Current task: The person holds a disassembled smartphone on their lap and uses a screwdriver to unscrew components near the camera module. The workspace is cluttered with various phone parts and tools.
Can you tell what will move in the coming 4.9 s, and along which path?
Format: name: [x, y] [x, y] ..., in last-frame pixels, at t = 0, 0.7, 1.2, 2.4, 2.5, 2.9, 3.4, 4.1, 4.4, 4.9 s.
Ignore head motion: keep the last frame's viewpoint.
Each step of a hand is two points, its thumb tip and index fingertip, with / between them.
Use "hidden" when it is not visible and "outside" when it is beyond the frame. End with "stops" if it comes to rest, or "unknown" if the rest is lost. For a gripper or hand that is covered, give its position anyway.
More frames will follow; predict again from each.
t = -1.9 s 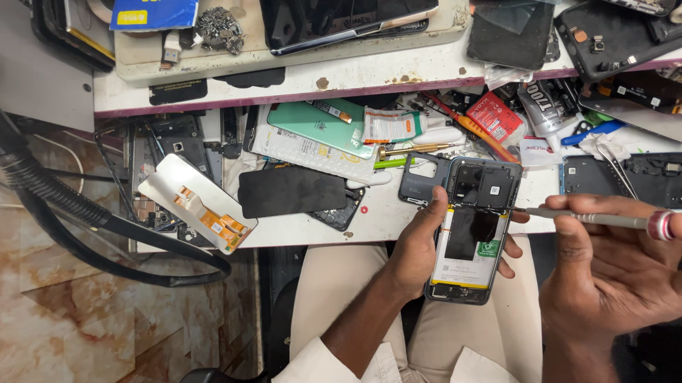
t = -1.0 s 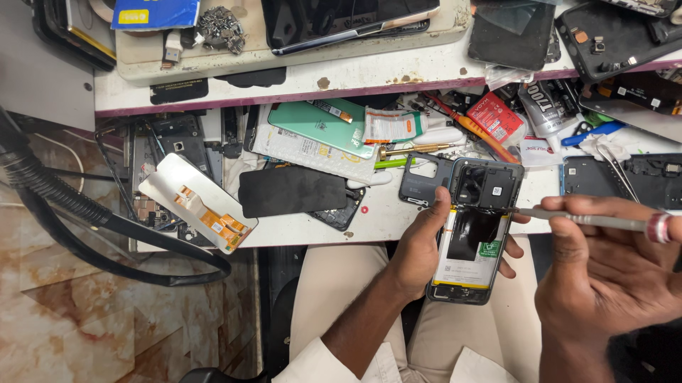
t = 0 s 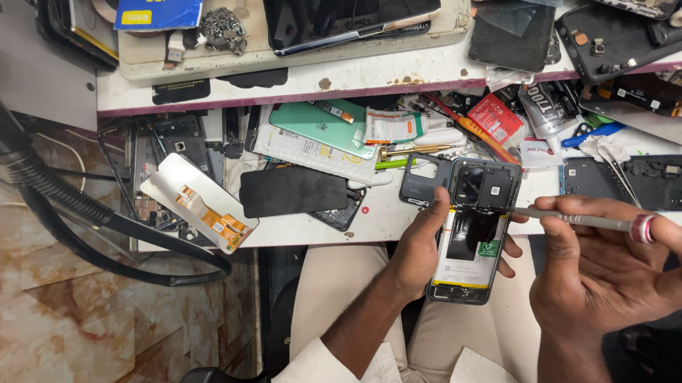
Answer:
silver screwdriver with red cap: [586, 220] [596, 219] [614, 207] [501, 206] [500, 204] [501, 201] [509, 202] [495, 206] [494, 208] [499, 214]
left hand: [435, 186]/[502, 202] [432, 185]/[502, 198] [430, 184]/[497, 198] [437, 188]/[496, 206] [435, 189]/[493, 205] [439, 188]/[497, 208] [437, 187]/[494, 207] [441, 188]/[493, 209] [445, 188]/[493, 209] [446, 187]/[498, 220]
right hand: [555, 225]/[634, 231] [574, 228]/[617, 224] [583, 213]/[590, 202] [486, 216]/[495, 190] [485, 213]/[496, 190] [485, 210]/[498, 189] [491, 215]/[499, 188] [482, 215]/[494, 189] [486, 216]/[494, 191] [485, 225]/[497, 196]

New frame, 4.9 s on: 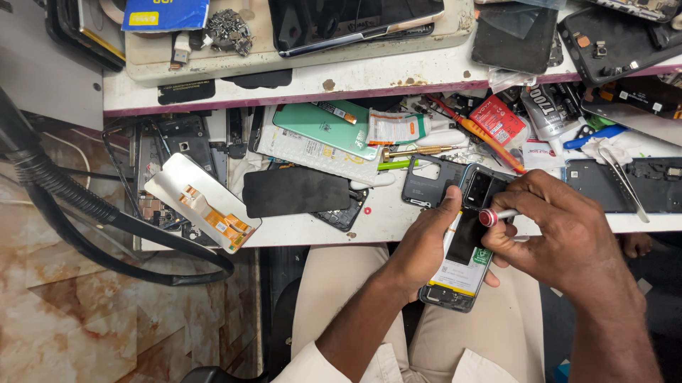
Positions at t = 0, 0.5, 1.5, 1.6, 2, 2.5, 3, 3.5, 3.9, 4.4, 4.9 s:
opened smartphone with exposed battery: [466, 238] [445, 227] [443, 226] [448, 228] [453, 226] [460, 230] [459, 230] [458, 230] [461, 231] [472, 238] [472, 238]
silver screwdriver with red cap: [501, 215] [547, 189] [531, 211] [534, 201] [605, 220] [590, 215] [581, 216] [572, 215] [569, 213] [581, 219] [582, 216]
left hand: [448, 188]/[499, 221] [414, 180]/[477, 197] [407, 182]/[474, 198] [409, 185]/[479, 192] [412, 183]/[480, 182] [419, 188]/[490, 198] [419, 187]/[490, 199] [419, 186]/[488, 195] [421, 187]/[493, 197] [434, 191]/[505, 206] [436, 192]/[505, 205]
right hand: [487, 226]/[499, 197] [524, 200]/[533, 185] [500, 217]/[501, 198] [513, 205]/[512, 193] [612, 220]/[624, 218] [587, 214]/[602, 224] [577, 215]/[595, 225] [571, 221]/[645, 206] [552, 217]/[636, 224] [573, 229]/[642, 223] [575, 219]/[641, 214]

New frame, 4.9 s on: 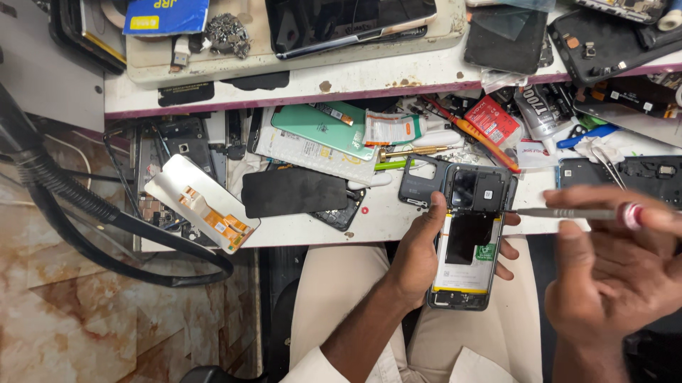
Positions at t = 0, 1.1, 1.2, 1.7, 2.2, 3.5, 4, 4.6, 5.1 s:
silver screwdriver with red cap: [575, 214] [575, 217] [572, 214] [596, 217] [583, 213] [575, 219] stops
right hand: [569, 217]/[632, 211] [560, 219]/[634, 212] [559, 219]/[631, 209] [569, 220]/[594, 214] [557, 210]/[617, 199] [554, 217]/[633, 217] [553, 218]/[635, 219] [561, 216]/[627, 207] [547, 224]/[625, 216]

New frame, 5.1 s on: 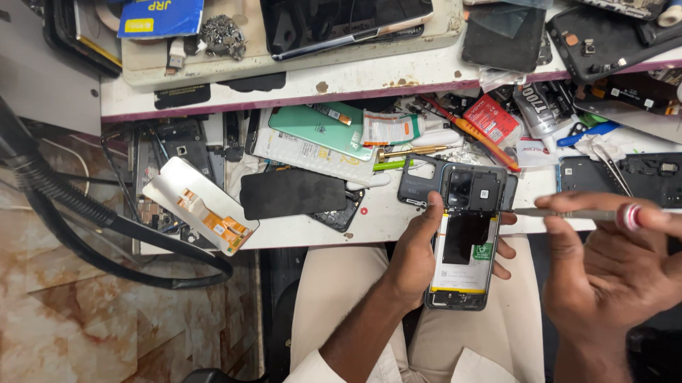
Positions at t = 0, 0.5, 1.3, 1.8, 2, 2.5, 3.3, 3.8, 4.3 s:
silver screwdriver with red cap: [573, 214] [576, 216] [597, 218] [571, 215] [573, 210] [570, 215] [577, 213] [575, 217] [579, 220]
right hand: [548, 224]/[627, 214] [551, 217]/[630, 212] [562, 213]/[612, 214] [551, 215]/[632, 211] [553, 218]/[630, 212] [547, 217]/[632, 211] [548, 217]/[634, 212] [547, 218]/[631, 216] [562, 222]/[627, 212]

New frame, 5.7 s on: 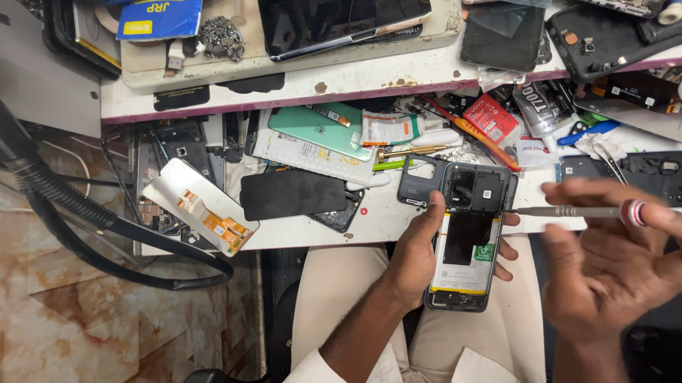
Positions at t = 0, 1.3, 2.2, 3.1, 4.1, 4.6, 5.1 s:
silver screwdriver with red cap: [576, 212] [589, 216] [576, 216] [583, 202] [596, 206] [582, 198] [596, 208]
right hand: [554, 216]/[637, 210] [568, 219]/[629, 212] [554, 215]/[633, 206] [559, 211]/[644, 196] [568, 212]/[601, 209] [563, 202]/[642, 194] [569, 219]/[661, 217]

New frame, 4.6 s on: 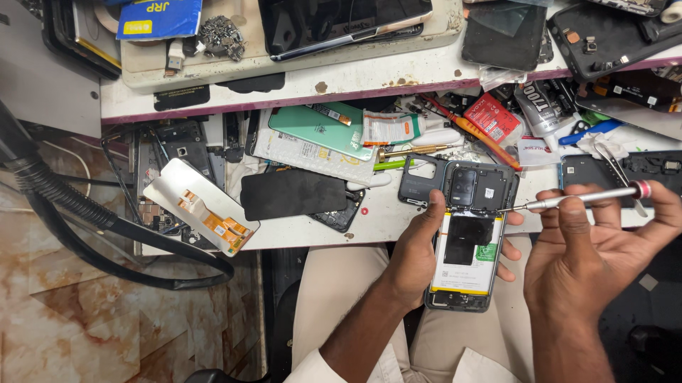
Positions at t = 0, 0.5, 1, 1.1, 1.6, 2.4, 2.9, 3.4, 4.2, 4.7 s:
silver screwdriver with red cap: [583, 198] [598, 208] [580, 210] [581, 218] [573, 214] [578, 212] [575, 211] stops
right hand: [564, 202]/[644, 193] [571, 218]/[663, 217] [561, 222]/[650, 221] [562, 222]/[649, 221] [554, 223]/[639, 219] [548, 217]/[643, 212] [544, 221]/[640, 213] [550, 220]/[632, 214] [553, 217]/[635, 209] [543, 215]/[631, 206]

